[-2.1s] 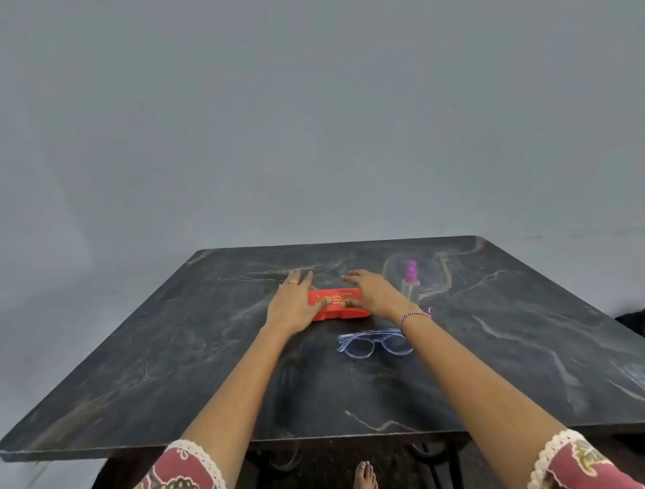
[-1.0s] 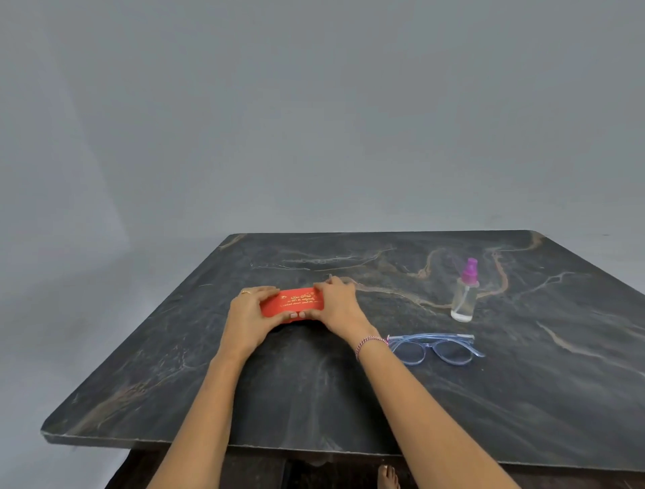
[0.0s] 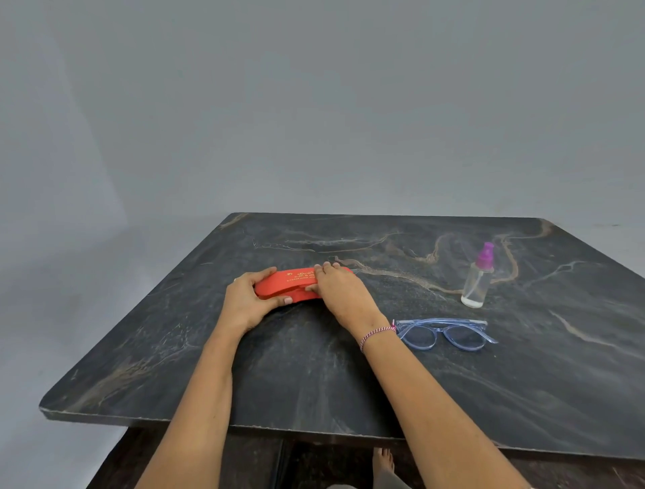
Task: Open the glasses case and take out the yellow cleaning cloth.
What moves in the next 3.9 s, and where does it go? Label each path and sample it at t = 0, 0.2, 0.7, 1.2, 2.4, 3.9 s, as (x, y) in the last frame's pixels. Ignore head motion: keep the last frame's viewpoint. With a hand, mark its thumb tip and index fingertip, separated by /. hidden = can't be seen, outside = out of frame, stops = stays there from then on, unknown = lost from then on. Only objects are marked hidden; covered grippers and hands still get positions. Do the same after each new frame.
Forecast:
left hand: (294, 301)/(276, 267) (293, 303)/(269, 261) (293, 305)/(253, 252) (290, 305)/(261, 260) (272, 275)/(276, 276) (263, 280)/(269, 280)
right hand: (308, 284)/(319, 262) (307, 270)/(321, 270) (303, 237)/(311, 242) (336, 266)/(322, 265) (355, 277)/(346, 270) (349, 276)/(349, 268)

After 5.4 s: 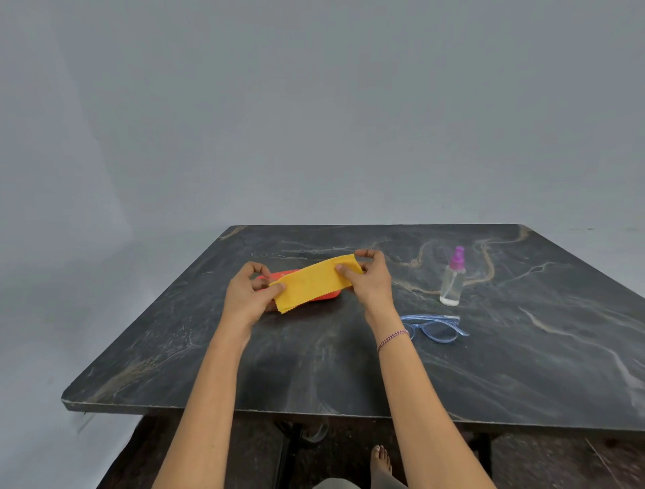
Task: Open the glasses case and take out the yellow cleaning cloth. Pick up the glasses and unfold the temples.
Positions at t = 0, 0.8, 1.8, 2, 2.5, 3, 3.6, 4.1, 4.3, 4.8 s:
yellow cleaning cloth: (315, 281) (305, 301) (309, 332) (314, 330) stops
blue-framed glasses: (423, 326) (423, 326) (423, 326) (423, 326) (418, 327) (417, 328) (413, 328) (413, 326) (413, 324) (406, 318)
left hand: (282, 287)/(269, 278) (294, 288)/(297, 288) (298, 320)/(295, 301) (327, 297)/(328, 289) (398, 305)/(399, 303) (402, 316)/(403, 314) (390, 313)/(397, 311) (391, 312)/(394, 310) (393, 312)/(393, 308) (385, 297)/(382, 297)
right hand: (336, 265)/(355, 252) (314, 291)/(315, 288) (316, 326)/(312, 301) (355, 299)/(354, 285) (430, 316)/(426, 310) (426, 315)/(422, 311) (426, 313)/(423, 313) (441, 292)/(439, 294) (455, 286)/(453, 288) (457, 285)/(451, 284)

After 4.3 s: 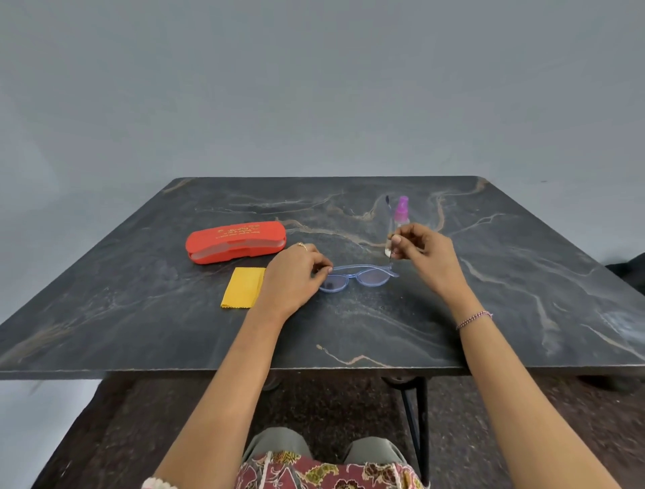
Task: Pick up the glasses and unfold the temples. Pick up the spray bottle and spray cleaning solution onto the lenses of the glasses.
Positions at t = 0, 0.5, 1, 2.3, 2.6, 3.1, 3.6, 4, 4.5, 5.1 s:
blue-framed glasses: (353, 276) (346, 270) (345, 271) (355, 209) (345, 206) (337, 205) (337, 201) (341, 201) (340, 204) (345, 207)
clear spray bottle with purple top: (399, 224) (399, 224) (399, 224) (399, 224) (399, 224) (398, 228) (382, 228) (392, 231) (389, 235) (390, 228)
left hand: (332, 265)/(334, 261) (324, 250)/(322, 249) (304, 239)/(304, 241) (311, 202)/(311, 196) (303, 203)/(301, 197) (297, 205)/(294, 202) (296, 206)/(293, 204) (305, 213)/(300, 205) (304, 210)/(301, 203) (318, 210)/(315, 204)
right hand: (395, 237)/(391, 239) (397, 236)/(391, 235) (395, 241)/(390, 238) (416, 188)/(420, 175) (396, 213)/(421, 178) (383, 239)/(402, 196) (379, 223)/(380, 186) (383, 213)/(371, 190) (367, 231)/(374, 196) (376, 226)/(375, 197)

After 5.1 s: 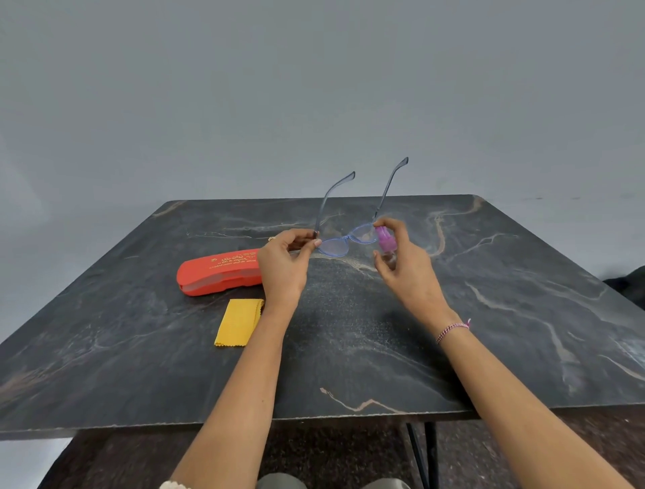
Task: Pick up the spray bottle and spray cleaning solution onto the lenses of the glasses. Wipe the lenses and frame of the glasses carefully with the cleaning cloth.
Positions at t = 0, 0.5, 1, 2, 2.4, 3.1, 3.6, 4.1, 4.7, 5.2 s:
blue-framed glasses: (349, 239) (350, 241) (352, 242) (353, 241) (356, 247) (349, 245) (314, 240) (276, 243) (227, 248) (227, 250)
clear spray bottle with purple top: (393, 255) (395, 257) (395, 257) (410, 249) (413, 249) (418, 254) stops
left hand: (318, 238)/(314, 231) (320, 239)/(317, 231) (320, 239)/(318, 231) (313, 244)/(308, 241) (317, 249)/(314, 250) (312, 248)/(308, 247) (272, 242)/(269, 243) (229, 244)/(226, 246) (177, 250)/(172, 251) (177, 253)/(173, 252)
right hand: (378, 252)/(377, 223) (386, 254)/(382, 229) (384, 253)/(382, 231) (398, 248)/(401, 223) (399, 248)/(405, 222) (398, 259)/(420, 231) (391, 273)/(427, 231) (407, 240)/(442, 221) (239, 305)/(241, 289) (231, 321)/(239, 299)

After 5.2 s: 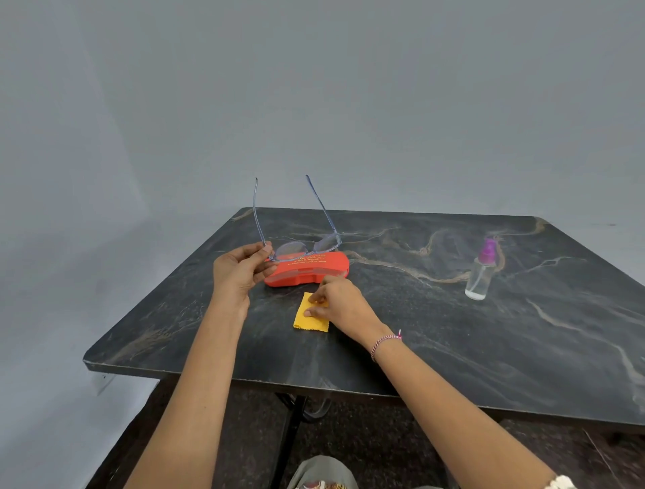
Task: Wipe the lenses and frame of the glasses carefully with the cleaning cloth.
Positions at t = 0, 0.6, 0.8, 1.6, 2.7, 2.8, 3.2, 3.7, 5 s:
yellow cleaning cloth: (312, 313) (338, 300) (373, 284) (416, 239) (401, 238) (403, 236) (399, 237) (387, 236) (387, 239)
blue-framed glasses: (309, 249) (338, 244) (359, 237) (404, 250) (406, 231) (407, 229) (406, 231) (395, 228) (392, 235)
left hand: (271, 248)/(268, 247) (299, 242)/(297, 239) (321, 236)/(319, 232) (374, 237)/(375, 229) (377, 234)/(372, 225) (378, 234)/(374, 228) (384, 230)/(393, 226) (381, 232)/(390, 226) (379, 233)/(386, 230)
right hand: (305, 310)/(311, 294) (328, 291)/(331, 287) (367, 275)/(363, 269) (416, 235)/(411, 232) (399, 243)/(399, 241) (401, 241)/(402, 238) (399, 247)/(400, 239) (389, 246)/(382, 234) (391, 248)/(379, 233)

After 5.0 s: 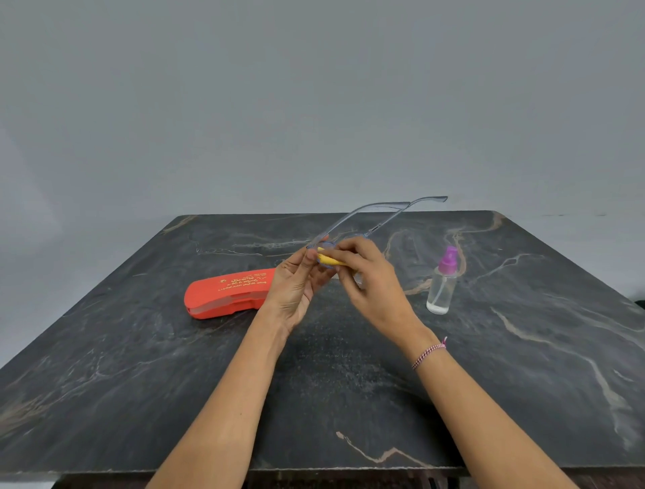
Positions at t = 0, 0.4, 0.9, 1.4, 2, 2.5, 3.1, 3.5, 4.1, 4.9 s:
yellow cleaning cloth: (330, 258) (329, 254) (341, 257) (337, 261) (336, 251) (341, 258) (338, 258) (331, 254) (346, 247) (340, 251)
blue-framed glasses: (338, 250) (343, 259) (347, 264) (345, 263) (339, 250) (347, 251) (350, 248) (351, 251) (357, 253) (348, 247)
left hand: (320, 251)/(333, 243) (329, 259)/(344, 251) (337, 266)/(350, 256) (336, 265)/(348, 254) (329, 258)/(337, 239) (318, 244)/(332, 240) (318, 251)/(313, 248) (312, 245)/(311, 241) (324, 248)/(323, 246) (317, 250)/(320, 251)
right hand: (339, 265)/(324, 248) (354, 264)/(331, 245) (355, 254)/(335, 247) (352, 259)/(331, 245) (351, 262)/(338, 244) (339, 259)/(338, 245) (352, 269)/(338, 248) (338, 261)/(332, 246) (358, 260)/(345, 240) (348, 259)/(339, 244)

